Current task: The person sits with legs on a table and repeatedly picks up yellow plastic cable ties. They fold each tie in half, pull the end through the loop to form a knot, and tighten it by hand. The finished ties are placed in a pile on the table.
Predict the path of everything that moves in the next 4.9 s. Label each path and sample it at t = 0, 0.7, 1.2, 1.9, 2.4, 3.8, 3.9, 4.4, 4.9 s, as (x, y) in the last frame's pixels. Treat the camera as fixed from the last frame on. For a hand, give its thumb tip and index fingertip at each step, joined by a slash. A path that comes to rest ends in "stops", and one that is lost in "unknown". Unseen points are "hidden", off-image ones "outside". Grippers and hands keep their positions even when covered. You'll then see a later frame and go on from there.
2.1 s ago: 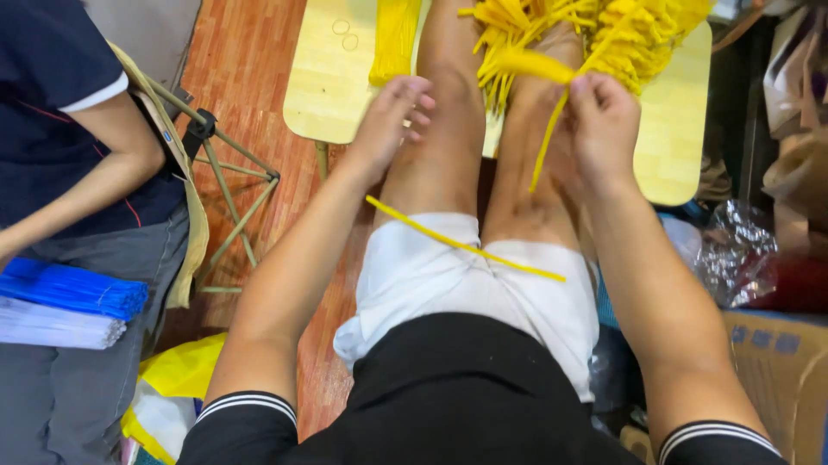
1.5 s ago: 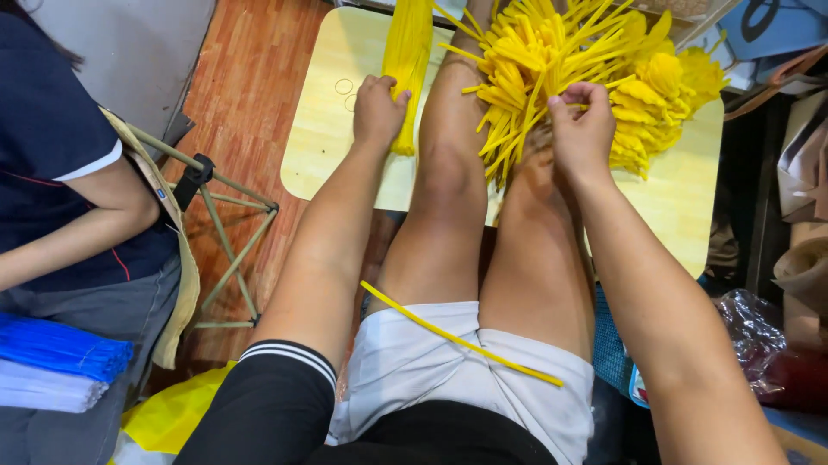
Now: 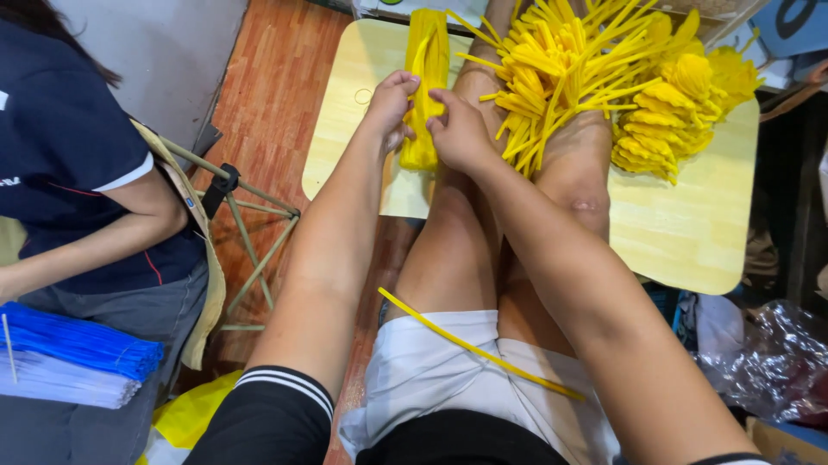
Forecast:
small bunch of yellow pipe cleaners: (418, 71) (361, 25) (522, 226) (488, 378) (520, 407) (624, 428) (636, 453) outside outside
left hand: (418, 81)/(417, 84) (364, 24)/(370, 27) (456, 209)/(477, 195) (409, 209)/(447, 240) (501, 249)/(527, 267) (689, 327)/(659, 354) (704, 340)/(671, 366) (675, 357)/(651, 382) (713, 369)/(682, 394)
right hand: (431, 121)/(432, 92) (404, 137)/(420, 110) (515, 198)/(490, 217) (524, 425)/(480, 388) (548, 430)/(528, 428) (598, 442)/(603, 412) outside/(628, 445) outside outside

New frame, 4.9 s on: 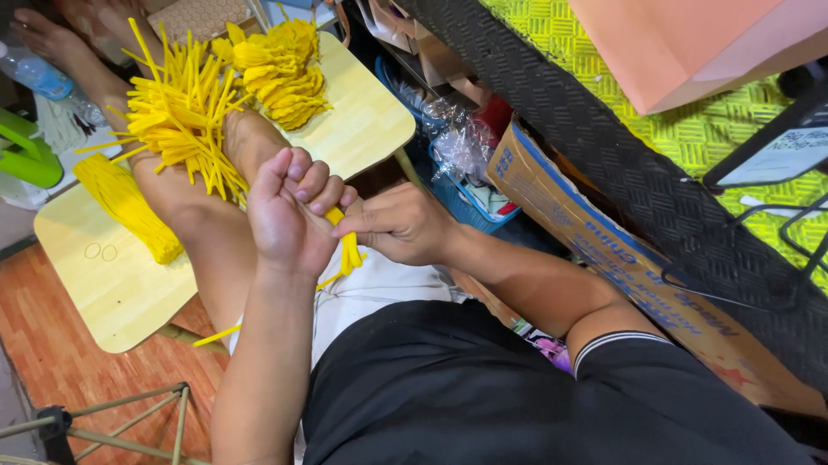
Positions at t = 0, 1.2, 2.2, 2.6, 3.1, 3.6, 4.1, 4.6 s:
single yellow pipe cleaner: (235, 329) (235, 329) (235, 329) (235, 329) (235, 329) (235, 329) (235, 329) (258, 324)
small bunch of yellow pipe cleaners: (343, 230) (322, 212) (321, 232) (320, 234) (322, 235) (292, 256) (281, 297) (194, 304)
left hand: (285, 153)/(294, 179) (288, 167)/(325, 172) (280, 197)/(314, 222) (269, 193)/(301, 218) (276, 193)/(306, 219) (248, 222)/(276, 248) (268, 321)/(276, 321) (186, 312)/(212, 299)
right hand: (346, 233)/(324, 228) (327, 226)/(324, 230) (327, 235)/(335, 246) (331, 233)/(328, 232) (342, 236)/(344, 242) (303, 262)/(308, 264) (283, 304)/(261, 275) (319, 301)/(316, 301)

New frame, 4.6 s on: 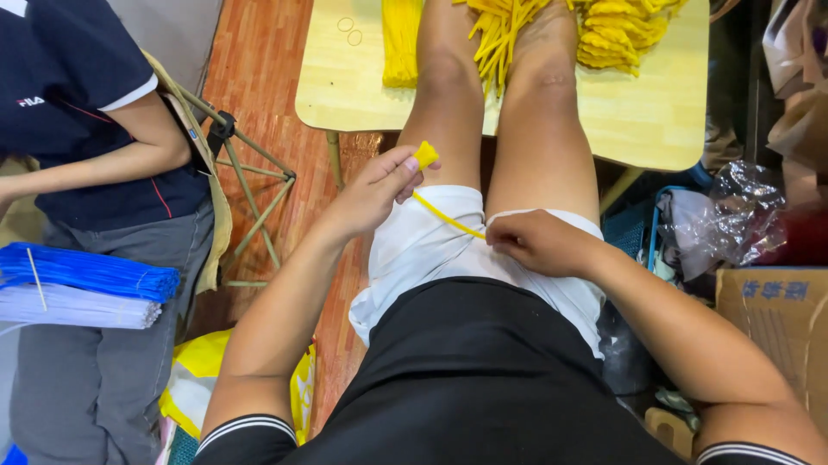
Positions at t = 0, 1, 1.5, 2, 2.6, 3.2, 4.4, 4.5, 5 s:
single yellow pipe cleaner: (476, 234) (389, 326) (406, 297) (514, 183) (506, 185) (526, 181) (470, 158) (499, 163) (501, 240)
small bunch of yellow pipe cleaners: (422, 159) (453, 144) (447, 148) (438, 137) (460, 135) (494, 156) (393, 129) (407, 141) (470, 200)
left hand: (413, 159)/(436, 167) (449, 151)/(472, 140) (440, 139)/(468, 130) (431, 138)/(462, 119) (452, 137)/(489, 117) (486, 157)/(515, 128) (392, 117)/(413, 118) (406, 119)/(427, 124) (498, 194)/(506, 198)
right hand: (495, 244)/(489, 240) (379, 347)/(367, 311) (375, 347)/(367, 339) (504, 173)/(500, 163) (490, 155)/(485, 153) (514, 151)/(502, 163) (621, 192)/(623, 187) (681, 178)/(670, 174) (485, 168)/(481, 146)

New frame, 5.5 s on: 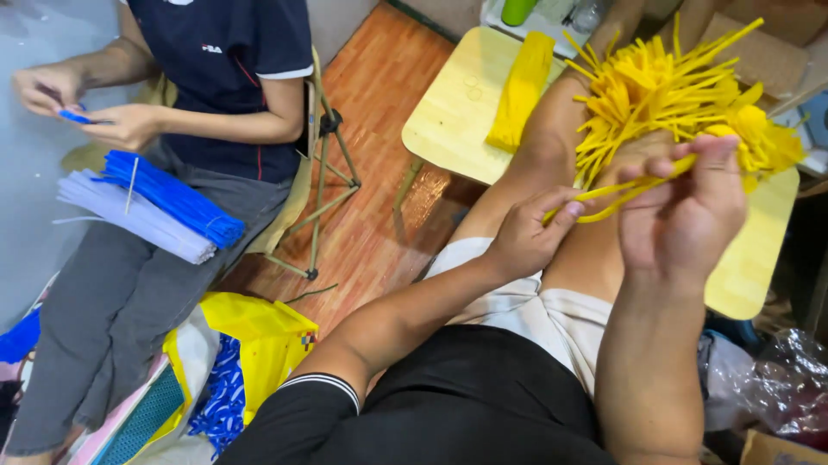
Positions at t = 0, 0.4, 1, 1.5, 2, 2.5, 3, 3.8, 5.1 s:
single yellow pipe cleaner: (615, 196) (638, 200) (644, 231) (626, 205) (641, 210) (592, 236) (585, 255) (617, 361) (573, 265)
left hand: (579, 210)/(592, 205) (598, 226)/(584, 233) (590, 257)/(583, 265) (560, 222)/(553, 228) (549, 225)/(550, 221) (571, 226)/(568, 215) (554, 246)/(564, 240) (574, 297)/(560, 318) (553, 268)/(550, 265)
right hand: (720, 138)/(693, 151) (787, 127)/(755, 131) (774, 166)/(752, 175) (673, 184)/(705, 164) (582, 226)/(581, 231) (600, 229)/(561, 232) (579, 244)/(569, 258) (580, 306)/(574, 302) (591, 265)/(589, 268)

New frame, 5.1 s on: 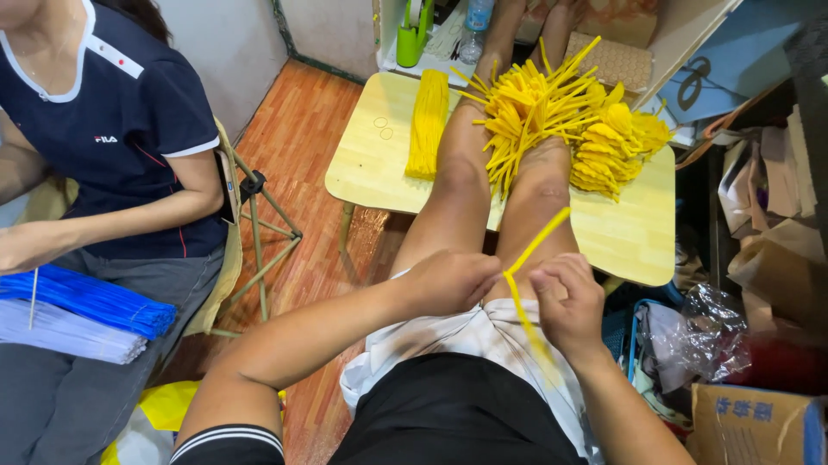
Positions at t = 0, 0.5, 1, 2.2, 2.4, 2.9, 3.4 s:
single yellow pipe cleaner: (510, 275) (504, 276) (491, 223) (481, 235) (500, 221) (531, 123) hidden
small bunch of yellow pipe cleaners: hidden hidden hidden (478, 266) (506, 245) (528, 135) hidden
left hand: (493, 281)/(490, 279) (484, 284)/(481, 282) (500, 251)/(507, 262) (474, 244)/(477, 233) (440, 207)/(448, 194) (452, 209)/(457, 201) (467, 218)/(471, 214)
right hand: (524, 272)/(524, 275) (498, 276)/(498, 284) (507, 250)/(513, 241) (475, 272)/(471, 262) (505, 251)/(500, 243) (534, 106)/(536, 121) (510, 167)/(513, 169)

